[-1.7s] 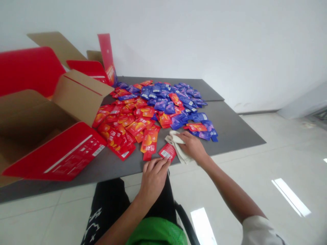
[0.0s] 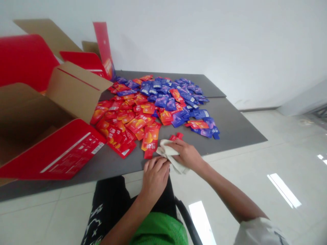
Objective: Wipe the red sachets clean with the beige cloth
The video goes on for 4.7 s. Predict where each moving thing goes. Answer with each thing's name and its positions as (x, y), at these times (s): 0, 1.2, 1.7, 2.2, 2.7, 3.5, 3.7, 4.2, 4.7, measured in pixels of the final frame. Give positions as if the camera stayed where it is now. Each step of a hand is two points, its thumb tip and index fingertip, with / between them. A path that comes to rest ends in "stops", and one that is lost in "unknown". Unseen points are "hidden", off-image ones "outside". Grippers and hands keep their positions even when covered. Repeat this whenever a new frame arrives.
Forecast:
beige cloth: (171, 155) (179, 144) (176, 147) (174, 148) (171, 153) (181, 139) (171, 154) (172, 151) (176, 145)
red sachet: (172, 144) (169, 150) (167, 151) (166, 151) (173, 141) (171, 146) (174, 139) (174, 139) (168, 150)
right hand: (173, 151)/(167, 143) (180, 143)/(174, 135) (178, 144)/(171, 136) (177, 145)/(170, 137) (174, 148)/(168, 139) (180, 137)/(175, 130) (175, 149)/(168, 140) (176, 147)/(168, 139) (178, 143)/(171, 135)

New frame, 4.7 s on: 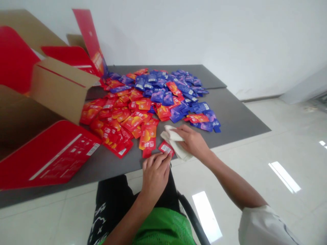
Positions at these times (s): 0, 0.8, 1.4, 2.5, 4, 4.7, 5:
beige cloth: (175, 141) (175, 143) (203, 139) (199, 139) (172, 151) (175, 141) (180, 137)
red sachet: (167, 147) (167, 147) (177, 136) (174, 143) (171, 137) (169, 150) (172, 146)
left hand: (168, 163)/(172, 157) (168, 163)/(172, 156) (181, 144)/(177, 133) (174, 167)/(180, 157) (169, 168)/(175, 163) stops
right hand: (177, 139)/(170, 131) (175, 141)/(169, 134) (205, 132)/(203, 129) (201, 131)/(198, 129) (173, 147)/(166, 140) (178, 140)/(170, 132) (181, 137)/(173, 129)

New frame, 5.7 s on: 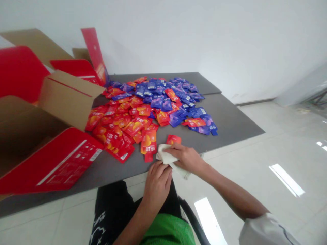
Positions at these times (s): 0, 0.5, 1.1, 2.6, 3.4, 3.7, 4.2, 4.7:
beige cloth: (170, 157) (169, 157) (174, 143) (179, 139) (175, 144) (168, 156) stops
red sachet: (173, 142) (174, 141) (171, 152) (171, 149) (170, 153) (173, 142) stops
right hand: (174, 153)/(165, 146) (172, 154)/(164, 147) (175, 142)/(168, 136) (178, 138)/(171, 131) (174, 143)/(168, 137) (173, 152)/(165, 145) (173, 153)/(164, 147) (172, 155)/(164, 148)

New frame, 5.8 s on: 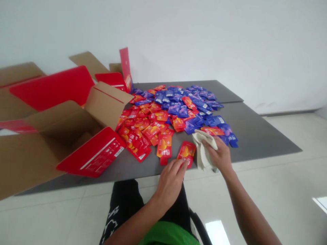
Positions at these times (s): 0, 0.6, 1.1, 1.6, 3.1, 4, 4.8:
beige cloth: (204, 149) (213, 147) (212, 147) (212, 147) (215, 163) (214, 163) (219, 167)
red sachet: (186, 154) (162, 155) (144, 139) (130, 133) (130, 125) stops
red sachet: (178, 123) (178, 123) (178, 123) (178, 123) (180, 121) (179, 125) (188, 153)
left hand: (183, 172)/(189, 162) (146, 148)/(148, 151) (137, 153)/(136, 151) (137, 142)/(134, 140) (186, 130)/(183, 124) (178, 126)/(175, 131) (188, 165)/(182, 152)
right hand: (205, 142)/(203, 138) (213, 139)/(212, 138) (212, 140)/(211, 140) (211, 141)/(211, 141) (211, 158)/(209, 158) (213, 159)/(208, 157) (217, 165)/(212, 162)

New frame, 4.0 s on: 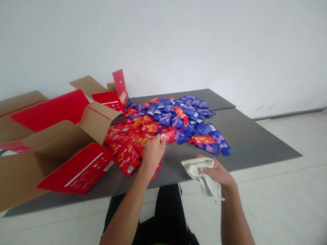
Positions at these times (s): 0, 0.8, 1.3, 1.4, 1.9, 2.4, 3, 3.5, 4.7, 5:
beige cloth: (201, 174) (205, 178) (194, 161) (187, 162) (182, 159) (179, 165) (176, 171) (178, 173) (185, 153) (178, 173)
red sachet: (168, 135) (176, 164) (176, 165) (175, 166) (173, 169) (173, 163) (177, 155) (177, 155) (174, 163) (176, 155)
left hand: (165, 137)/(164, 142) (175, 177)/(171, 164) (177, 183)/(182, 180) (176, 185)/(182, 181) (176, 187)/(182, 180) (175, 186)/(181, 180) (176, 186)/(180, 182) (176, 186)/(181, 182) (177, 187)/(182, 179) (177, 187)/(181, 184)
right hand: (198, 169)/(196, 168) (201, 176)/(199, 173) (192, 155)/(190, 154) (185, 160)/(183, 156) (184, 158)/(176, 151) (181, 162)/(173, 155) (178, 169)/(171, 162) (180, 169)/(173, 162) (183, 150)/(178, 144) (178, 170)/(172, 163)

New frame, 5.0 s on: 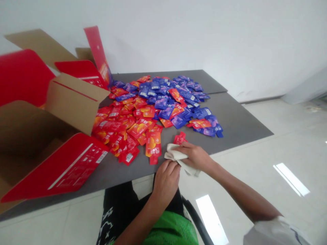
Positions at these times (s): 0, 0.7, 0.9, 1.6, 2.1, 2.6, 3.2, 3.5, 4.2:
beige cloth: (179, 157) (183, 138) (179, 151) (180, 149) (177, 153) (176, 156) (178, 151) (182, 141) (178, 154)
red sachet: (179, 140) (177, 149) (176, 145) (175, 151) (179, 138) (179, 139) (177, 143) (177, 152) (179, 138)
right hand: (180, 154)/(173, 148) (182, 136)/(176, 130) (181, 147)/(173, 140) (180, 147)/(173, 141) (177, 151)/(171, 145) (178, 154)/(170, 147) (178, 149)/(171, 143) (183, 139)/(176, 132) (179, 152)/(171, 146)

